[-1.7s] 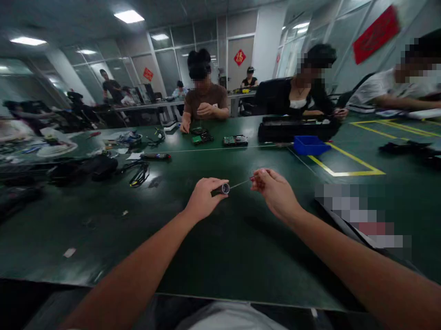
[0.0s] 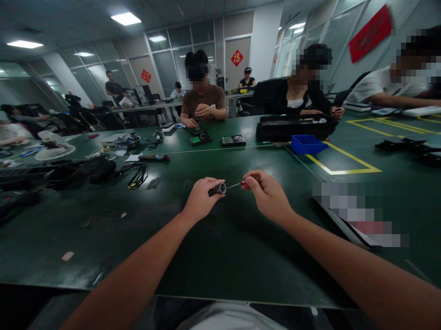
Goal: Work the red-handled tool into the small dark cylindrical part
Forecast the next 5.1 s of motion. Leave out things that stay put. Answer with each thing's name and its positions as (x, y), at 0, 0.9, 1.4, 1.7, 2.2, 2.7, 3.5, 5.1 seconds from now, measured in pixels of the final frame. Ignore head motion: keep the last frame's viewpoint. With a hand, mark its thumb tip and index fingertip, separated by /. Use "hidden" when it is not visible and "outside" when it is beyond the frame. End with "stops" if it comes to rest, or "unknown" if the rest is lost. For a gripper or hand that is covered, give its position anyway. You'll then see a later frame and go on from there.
dark cylindrical part with silver rim: (218, 189) (220, 191) (220, 193) (219, 193) (216, 187) (219, 196) (190, 172) hidden
left hand: (223, 195)/(225, 181) (224, 197)/(227, 184) (225, 199)/(227, 186) (224, 200)/(227, 186) (221, 193)/(221, 182) (227, 201)/(227, 195) (200, 171)/(199, 169) unknown

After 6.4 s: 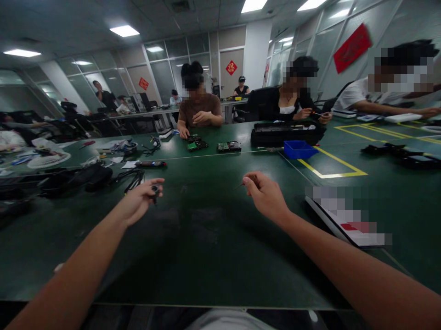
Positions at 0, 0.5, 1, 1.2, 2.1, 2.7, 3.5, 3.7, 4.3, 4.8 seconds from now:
red-handled screwdriver: (245, 182) (245, 186) (244, 187) (243, 186) (241, 192) (242, 190) (244, 184) (244, 185) (242, 189) (245, 185)
dark cylindrical part with silver rim: (155, 190) (223, 192) (220, 196) stops
left hand: (157, 193)/(163, 181) (232, 200)/(233, 189) (227, 204)/(229, 191) stops
right hand: (244, 178)/(242, 180) (242, 179)/(243, 183) (248, 180)/(245, 181) (246, 180)/(243, 181) (237, 190)/(245, 193) (244, 185)/(240, 184) (250, 175)/(246, 181) (248, 176)/(244, 181) (246, 182)/(242, 188) (250, 172)/(247, 180)

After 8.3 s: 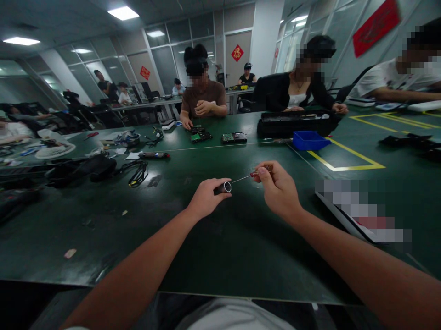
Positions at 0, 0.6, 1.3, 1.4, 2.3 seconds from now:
dark cylindrical part with silver rim: (223, 188) (224, 189) (217, 181) (215, 181) (217, 189)
small round dark insert: hidden (229, 188) (228, 202) (228, 202) hidden
left hand: (230, 195)/(232, 181) (230, 195)/(232, 181) (223, 185)/(222, 173) (223, 183)/(221, 174) (225, 189)/(225, 187)

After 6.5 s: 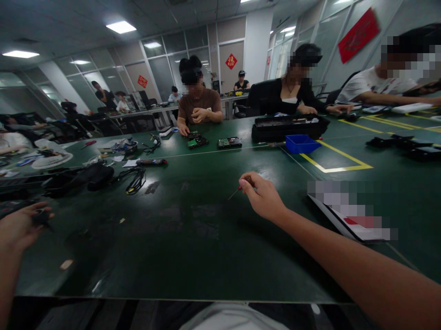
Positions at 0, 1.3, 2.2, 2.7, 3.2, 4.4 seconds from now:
dark cylindrical part with silver rim: (41, 218) (215, 196) (215, 194) stops
left hand: (54, 208)/(55, 205) (218, 200)/(223, 190) (221, 199)/(224, 186) stops
right hand: (241, 181)/(239, 183) (242, 181)/(240, 182) (237, 182)/(247, 190) (240, 187)/(238, 185) (242, 183)/(237, 182) (248, 172)/(245, 177)

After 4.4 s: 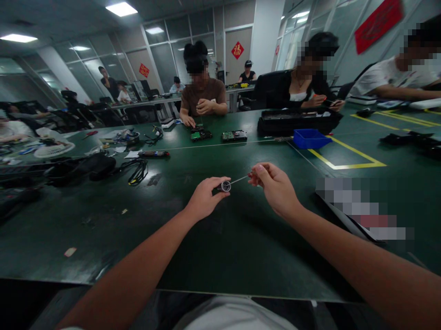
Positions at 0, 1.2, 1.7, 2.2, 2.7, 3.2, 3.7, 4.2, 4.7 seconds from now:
red-handled screwdriver: (249, 176) (245, 184) (246, 186) (247, 184) (250, 177) (248, 175) (247, 179) (247, 181) (248, 176)
right hand: (255, 165)/(251, 171) (247, 178)/(242, 185) (246, 179)/(239, 183) (249, 177)/(244, 171) (255, 166)/(252, 174) (253, 168)/(250, 172) (248, 175)/(248, 178) (250, 174)/(245, 175) (255, 165)/(252, 171)

